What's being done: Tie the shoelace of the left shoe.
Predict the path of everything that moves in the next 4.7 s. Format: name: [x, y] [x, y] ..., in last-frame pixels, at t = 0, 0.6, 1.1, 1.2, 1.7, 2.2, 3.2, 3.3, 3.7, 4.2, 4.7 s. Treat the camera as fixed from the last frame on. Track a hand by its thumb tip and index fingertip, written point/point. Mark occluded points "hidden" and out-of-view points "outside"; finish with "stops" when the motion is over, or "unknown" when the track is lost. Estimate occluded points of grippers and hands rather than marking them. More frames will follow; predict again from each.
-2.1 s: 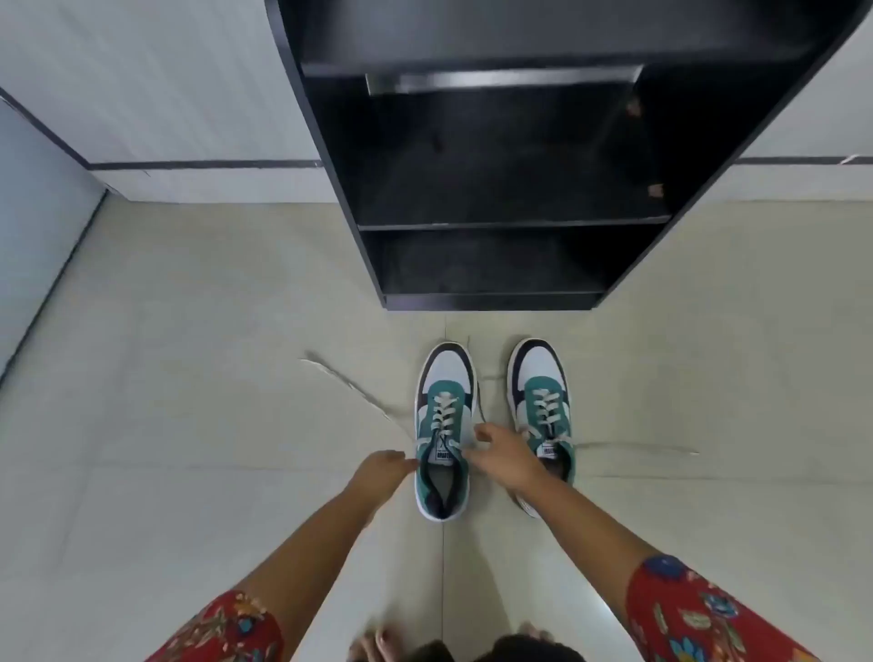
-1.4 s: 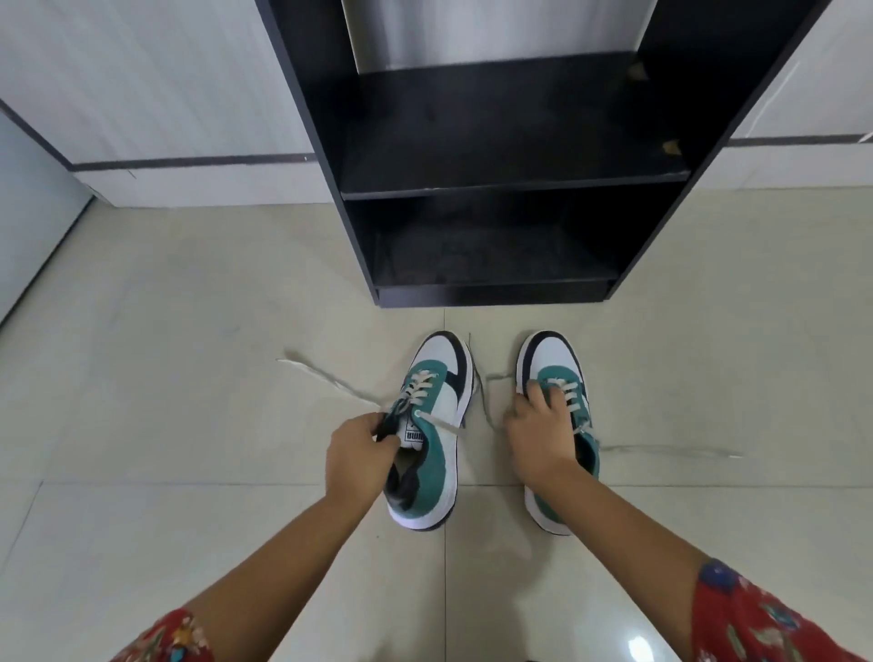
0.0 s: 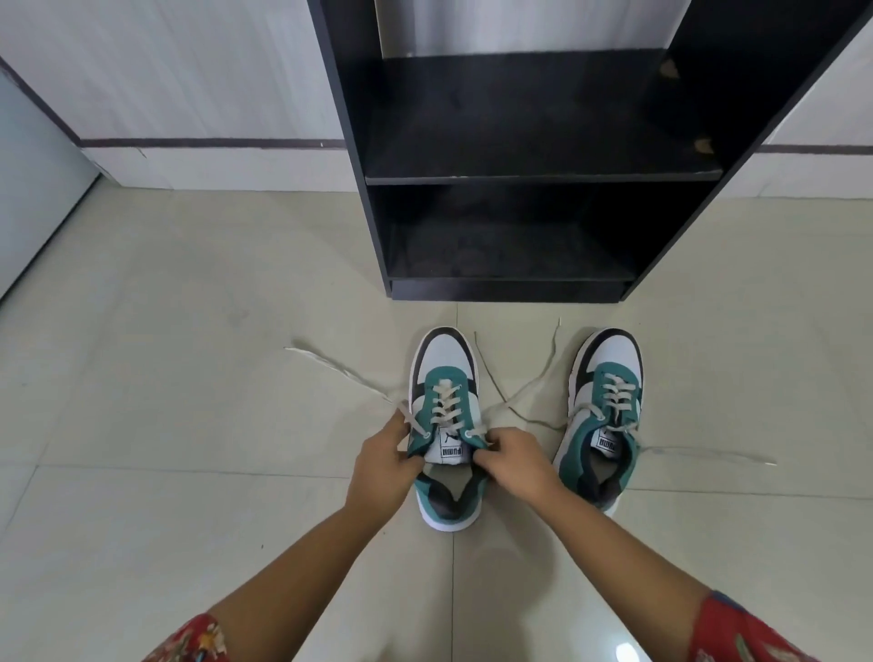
left hand: [419, 460]/[427, 399] [388, 421]/[406, 424] [404, 399]/[425, 399] [433, 390]/[449, 385] [394, 364]/[397, 354] [433, 411]/[442, 415] [446, 366]/[441, 379] [446, 363]/[443, 381] [437, 378]/[445, 403] [399, 437]/[410, 416] [428, 416]/[431, 418]
right hand: [474, 455]/[476, 462] [504, 413]/[491, 411] [477, 391]/[457, 387] [442, 404]/[424, 405] [492, 410]/[500, 395] [463, 411]/[456, 413] [469, 406]/[470, 407] [469, 412]/[458, 384] [480, 399]/[484, 413] [543, 413]/[528, 379] [505, 409]/[498, 433]

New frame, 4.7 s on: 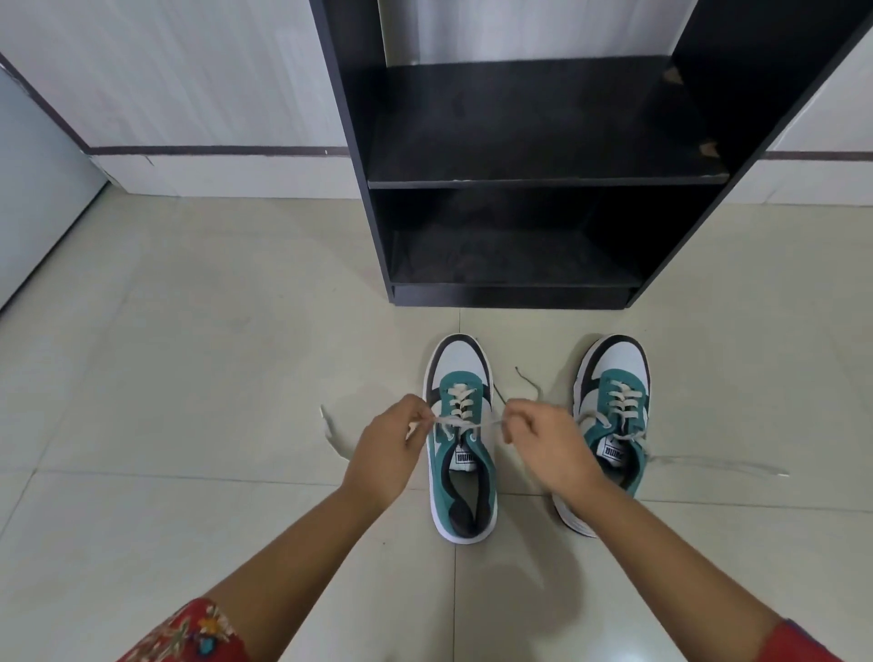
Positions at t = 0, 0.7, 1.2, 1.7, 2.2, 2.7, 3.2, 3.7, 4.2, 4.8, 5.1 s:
left hand: [430, 422]/[432, 424] [429, 435]/[432, 448] [417, 428]/[429, 446] [409, 394]/[415, 419] [442, 400]/[469, 404] [464, 393]/[461, 401] [469, 407]/[457, 404] [451, 410]/[446, 407] [458, 414]/[434, 417] [401, 407]/[396, 421] [402, 400]/[398, 410]
right hand: [508, 416]/[501, 441] [495, 435]/[492, 421] [490, 434]/[499, 457] [499, 403]/[497, 435] [480, 402]/[465, 385] [470, 411]/[467, 404] [489, 387]/[486, 393] [476, 384]/[468, 391] [490, 410]/[489, 441] [533, 411]/[552, 423] [534, 405]/[548, 422]

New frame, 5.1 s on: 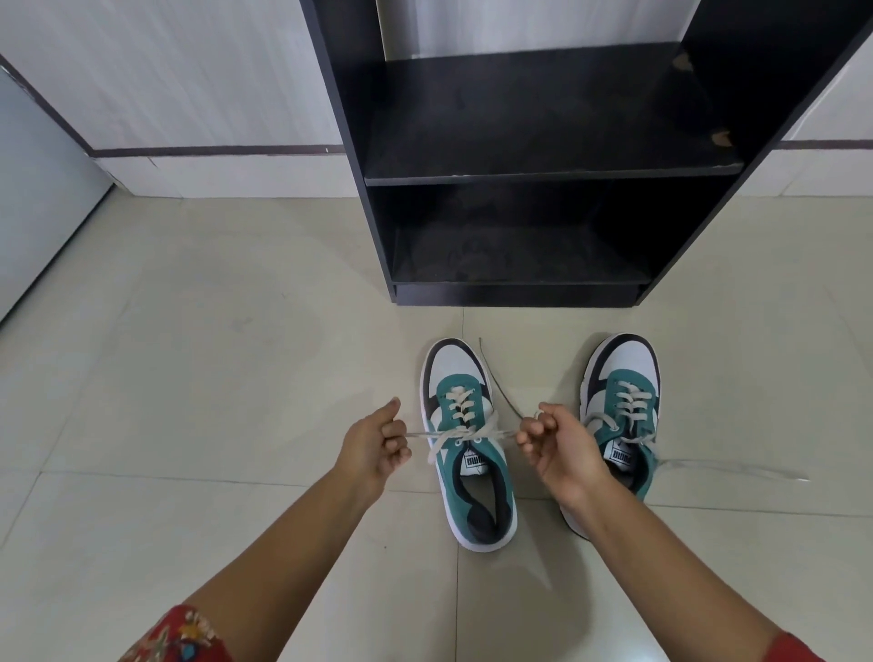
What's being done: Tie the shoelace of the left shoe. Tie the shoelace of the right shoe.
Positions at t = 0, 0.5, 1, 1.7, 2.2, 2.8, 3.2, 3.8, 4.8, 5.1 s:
teal, white and black sneaker: [467, 444] [465, 440] [402, 422] [380, 414] stops
teal, white and black sneaker: [619, 429] [619, 429] [619, 429] [620, 435] [564, 441] [536, 440] [538, 437] [537, 443] stops
left hand: [402, 402]/[398, 412] [480, 475]/[434, 412] [366, 418]/[378, 374] [457, 461]/[472, 412] [514, 463]/[530, 460] [535, 417]/[540, 420] [485, 406]/[506, 413] [457, 397]/[474, 404] [548, 438]/[550, 392] [548, 411]/[545, 404]
right hand: [538, 406]/[552, 425] [478, 485]/[497, 427] [440, 462]/[429, 438] [577, 432]/[563, 424] [582, 461]/[600, 427] [566, 439]/[562, 451] [590, 431]/[593, 431] [608, 425]/[610, 423] [570, 373]/[560, 384] [579, 371]/[567, 379]

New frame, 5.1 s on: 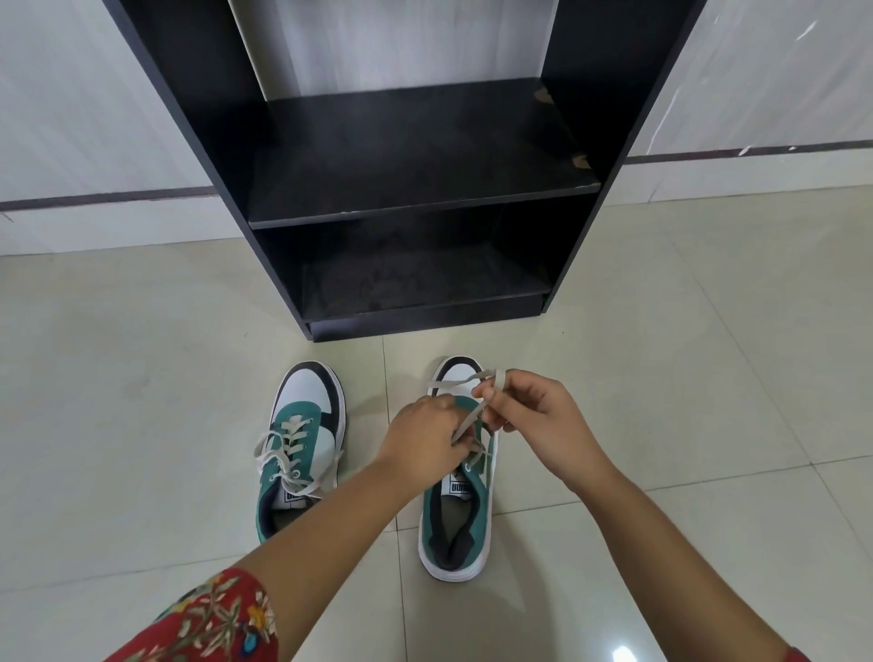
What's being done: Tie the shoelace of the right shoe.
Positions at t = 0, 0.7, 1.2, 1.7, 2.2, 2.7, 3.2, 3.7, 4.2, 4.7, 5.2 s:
left hand: [469, 430]/[466, 424] [460, 437]/[453, 429] [445, 440]/[444, 440] [467, 440]/[463, 449] [456, 436]/[461, 452] [426, 454]/[437, 458] [416, 472]/[423, 487] [425, 441]/[428, 467] [442, 426]/[463, 435] [468, 439]/[469, 433] [462, 432]/[450, 435]
right hand: [485, 390]/[475, 399] [492, 364]/[473, 370] [494, 392]/[482, 397] [461, 461]/[469, 457] [540, 441]/[544, 441] [510, 448]/[514, 465] [512, 478]/[515, 494] [501, 438]/[502, 467] [478, 421]/[456, 422] [468, 443]/[458, 442] [470, 430]/[462, 433]

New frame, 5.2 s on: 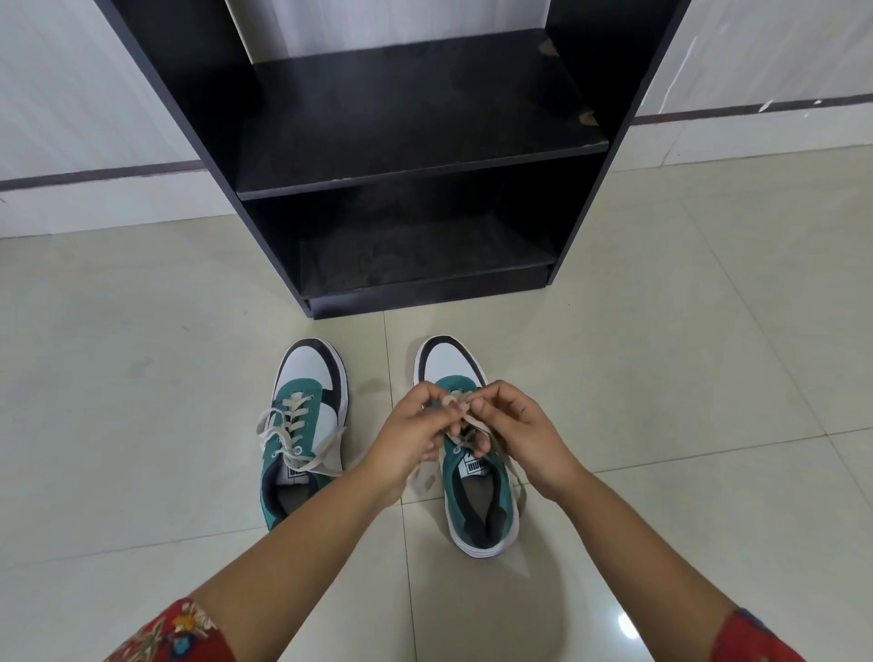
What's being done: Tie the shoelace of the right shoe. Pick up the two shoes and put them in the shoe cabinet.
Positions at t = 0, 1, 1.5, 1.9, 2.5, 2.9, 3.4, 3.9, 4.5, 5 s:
teal, white and black sneaker: [303, 440] [303, 440] [303, 440] [303, 440] [303, 440] [302, 443] [351, 459] [372, 296] outside outside
teal, white and black sneaker: [467, 445] [469, 445] [471, 441] [465, 443] [464, 445] [458, 448] [425, 433] [519, 276] hidden outside
left hand: [463, 405]/[452, 409] [474, 435]/[456, 433] [426, 429]/[412, 440] [399, 419]/[389, 428] [452, 467]/[432, 423] [348, 519]/[315, 463] [393, 558]/[367, 542] [406, 496]/[343, 490] unknown
right hand: [471, 404]/[463, 407] [482, 393]/[487, 434] [548, 404]/[552, 419] [531, 430]/[555, 450] [494, 477]/[496, 433] [441, 566]/[454, 480] [423, 533]/[424, 489] [516, 452]/[565, 471] unknown

